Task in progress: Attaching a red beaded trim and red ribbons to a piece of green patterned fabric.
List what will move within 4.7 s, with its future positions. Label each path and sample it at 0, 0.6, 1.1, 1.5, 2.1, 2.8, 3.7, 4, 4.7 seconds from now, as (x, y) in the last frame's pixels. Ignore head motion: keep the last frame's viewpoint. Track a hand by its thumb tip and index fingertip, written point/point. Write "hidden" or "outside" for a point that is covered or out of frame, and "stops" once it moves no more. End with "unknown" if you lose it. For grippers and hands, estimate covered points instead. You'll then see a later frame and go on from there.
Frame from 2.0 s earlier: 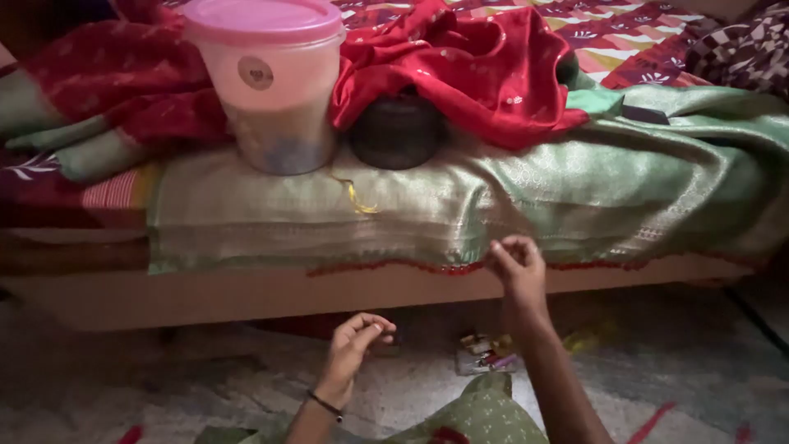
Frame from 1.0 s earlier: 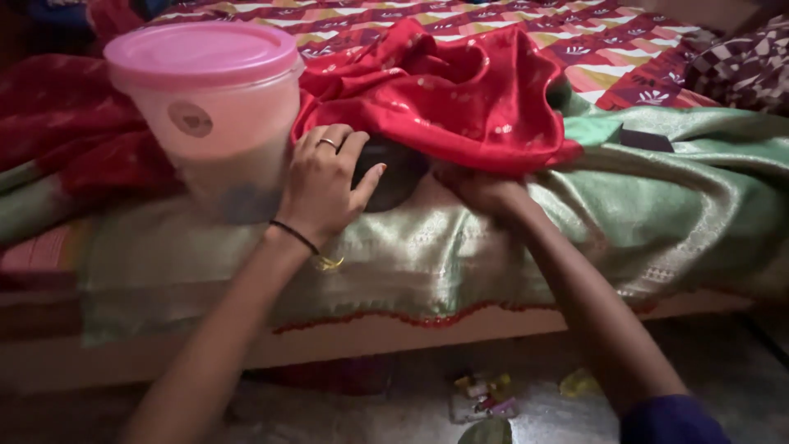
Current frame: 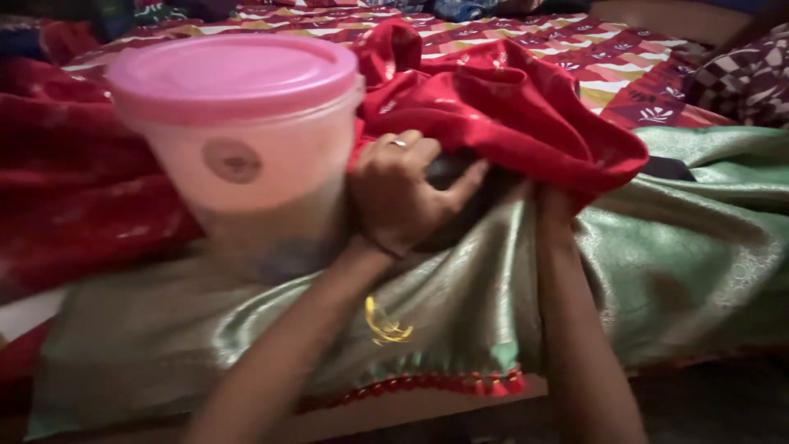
green patterned fabric with red beaded trim: (469, 296) (524, 316) (526, 334) (534, 343) (542, 315) (540, 292) (487, 308) (491, 305) (484, 305)
red satin fabric: (487, 111) (540, 129) (509, 185) stops
black stone mortar: (454, 197) (512, 226) (431, 288) stops
left hand: (482, 165)/(435, 164) (545, 201)/(493, 187) (329, 412)/(303, 375) (339, 403)/(315, 360) (348, 395)/(327, 351) (369, 395)/(342, 354) (344, 403)/(355, 403) (360, 412)/(367, 414) (365, 420)/(369, 418)
right hand: (533, 161)/(546, 146) (594, 217)/(615, 195) (561, 305)/(612, 267) (598, 294)/(646, 259) (686, 265)/(699, 267) (757, 271)/outside (559, 388)/(548, 382) (554, 385)/(546, 379) (388, 424)/(404, 394)

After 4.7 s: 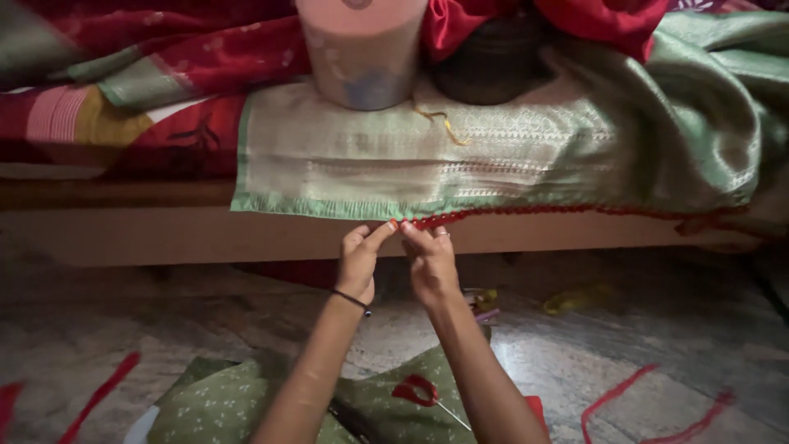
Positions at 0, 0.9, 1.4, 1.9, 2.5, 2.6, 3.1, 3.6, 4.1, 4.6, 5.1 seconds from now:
green patterned fabric with red beaded trim: (505, 148) (499, 147) (489, 142) (502, 143) (505, 148) (505, 145) (494, 142) (499, 149) stops
red satin fabric: (555, 17) (555, 17) (555, 17) (555, 17) (555, 17) (555, 17) (555, 17) (555, 17) (555, 17) (555, 17) outside
left hand: (391, 226)/(393, 225) (372, 204)/(381, 208) (409, 229)/(410, 221) (391, 232)/(394, 231) (371, 212)/(401, 215) (375, 208)/(402, 212) (407, 205)/(434, 208) (442, 228)/(447, 227) (326, 249)/(333, 245) (242, 96)/(233, 89) (237, 55)/(183, 8)
right hand: (409, 229)/(423, 216) (476, 206)/(464, 201) (475, 209)/(467, 209) (484, 214)/(477, 212) (529, 203)/(504, 197) (534, 202)/(510, 197) (564, 209)/(537, 202) (567, 216)/(550, 209) (553, 238)/(549, 237) (494, 130)/(498, 116) (408, 72)/(400, 74)

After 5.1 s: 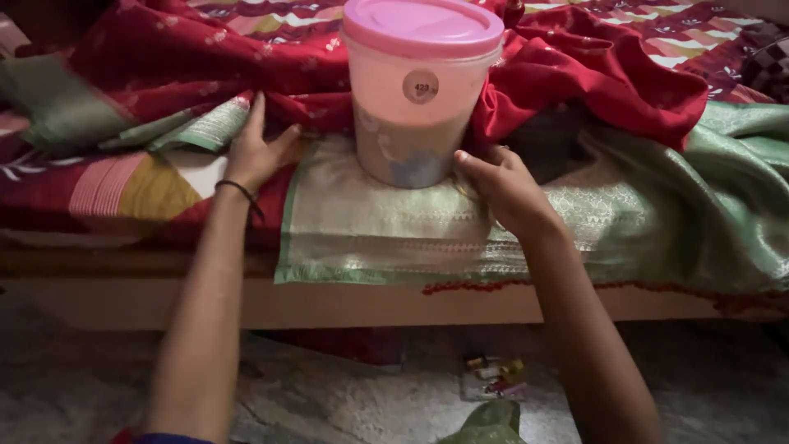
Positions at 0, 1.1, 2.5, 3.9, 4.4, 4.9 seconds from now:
red satin fabric: (579, 76) (565, 63) (549, 54) (549, 54) (595, 25) (607, 32)
plastic tub with pink lid: (417, 91) (401, 83) (363, 75) (363, 80) (391, 53) (391, 53)
left hand: (299, 131)/(255, 92) (325, 129)/(288, 94) (397, 60)/(371, 15) (369, 85)/(349, 28) (481, 204)/(502, 160) (574, 130)/(584, 81)
right hand: (461, 151)/(450, 151) (431, 154)/(436, 138) (378, 209)/(379, 180) (508, 101)/(504, 66) outside (666, 79)/(667, 77)

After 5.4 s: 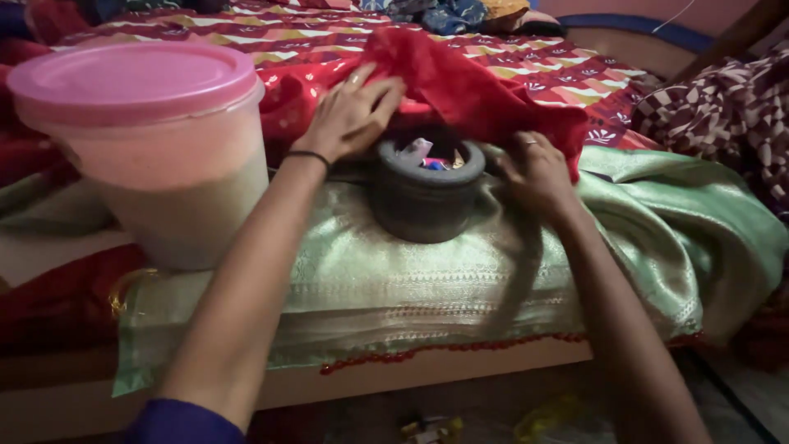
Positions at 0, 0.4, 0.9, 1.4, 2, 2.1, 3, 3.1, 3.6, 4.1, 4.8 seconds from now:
green patterned fabric with red beaded trim: (456, 284) (464, 295) (456, 298) (460, 309) (469, 288) (468, 291) (450, 284) (450, 288) (446, 291) (444, 273) (440, 274)
red satin fabric: (462, 89) (442, 113) (416, 145) (392, 165) (417, 149) (421, 151) (456, 200) stops
black stone mortar: (427, 185) (427, 185) (441, 209) (382, 250) (346, 231) (350, 230) (299, 259) stops
left hand: (400, 93)/(397, 77) (378, 162)/(373, 141) (474, 202)/(447, 194) (426, 243)/(397, 210) (392, 205)/(365, 196) (395, 208)/(367, 199) (330, 277)/(318, 249) (294, 343)/(283, 308) (328, 413)/(321, 368) (282, 381)/(282, 376) (332, 390)/(335, 387)
right hand: (501, 156)/(523, 128) (502, 181)/(525, 174) (490, 221)/(514, 205) (508, 227)/(520, 226) (548, 230)/(574, 225) (564, 222)/(576, 217) (576, 236)/(578, 219) (573, 239)/(575, 221) (551, 295)/(574, 257) outside outside

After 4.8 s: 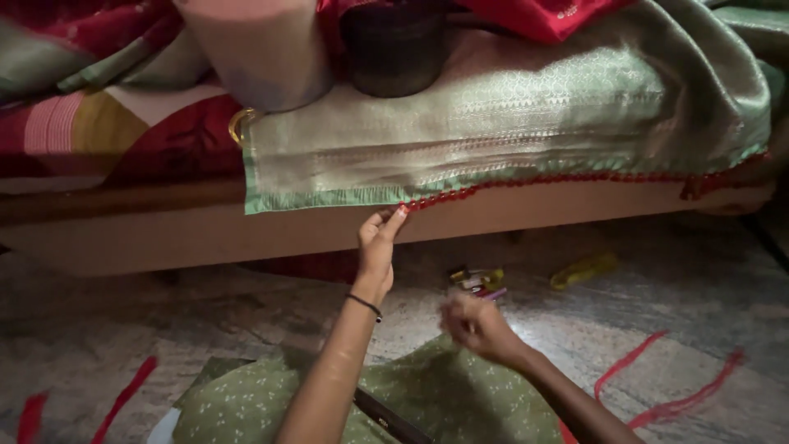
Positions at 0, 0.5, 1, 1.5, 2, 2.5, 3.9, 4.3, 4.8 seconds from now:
needle with red thread: (449, 314) (413, 230) (414, 241) (409, 233) (409, 228) (406, 228) (408, 229) (410, 230) (402, 217)
left hand: (401, 213)/(402, 212) (398, 208)/(401, 212) (377, 212)/(379, 215) (392, 211)/(397, 217) (392, 213)/(396, 221) (391, 212)/(393, 222) (395, 210)/(398, 221) (396, 210)/(392, 225) (395, 210)/(393, 216)
right hand: (450, 327)/(447, 327) (435, 208)/(436, 207) (421, 236)/(417, 230) (408, 229)/(408, 228) (409, 226)/(406, 221) (407, 229)/(404, 221) (408, 229)/(409, 224) (409, 228)/(409, 223) (428, 215)/(435, 206)

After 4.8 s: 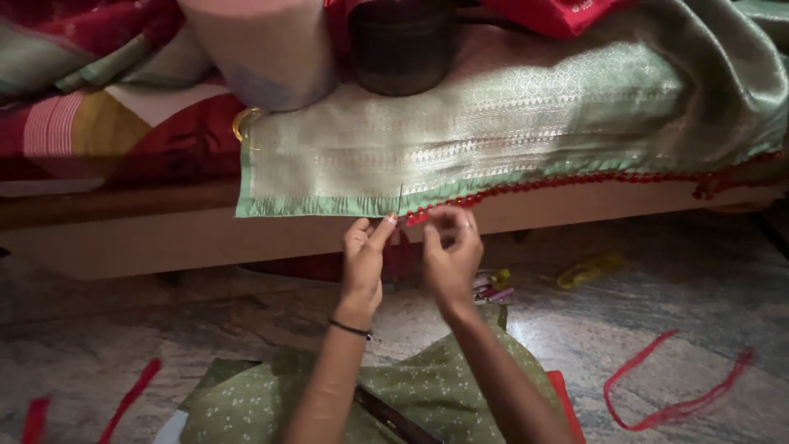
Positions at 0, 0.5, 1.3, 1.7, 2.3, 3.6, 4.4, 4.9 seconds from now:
green patterned fabric with red beaded trim: (508, 126) (519, 120) (526, 126) (524, 127) (530, 123) (530, 118) stops
needle with red thread: (397, 228) (409, 220) (414, 226) (414, 211) (414, 191) (416, 227) stops
left hand: (390, 218)/(389, 224) (415, 216)/(410, 197) (411, 211)/(422, 213) (404, 219)/(420, 214) (412, 214)/(421, 207) (402, 226)/(389, 219) (411, 210)/(417, 220) (406, 211)/(413, 217)
right hand: (425, 225)/(433, 216) (422, 210)/(422, 203) (430, 169)/(430, 169) (443, 148)/(444, 148) (445, 133)/(446, 130) (414, 209)/(407, 224) (417, 323)/(420, 320) (436, 318)/(430, 287)

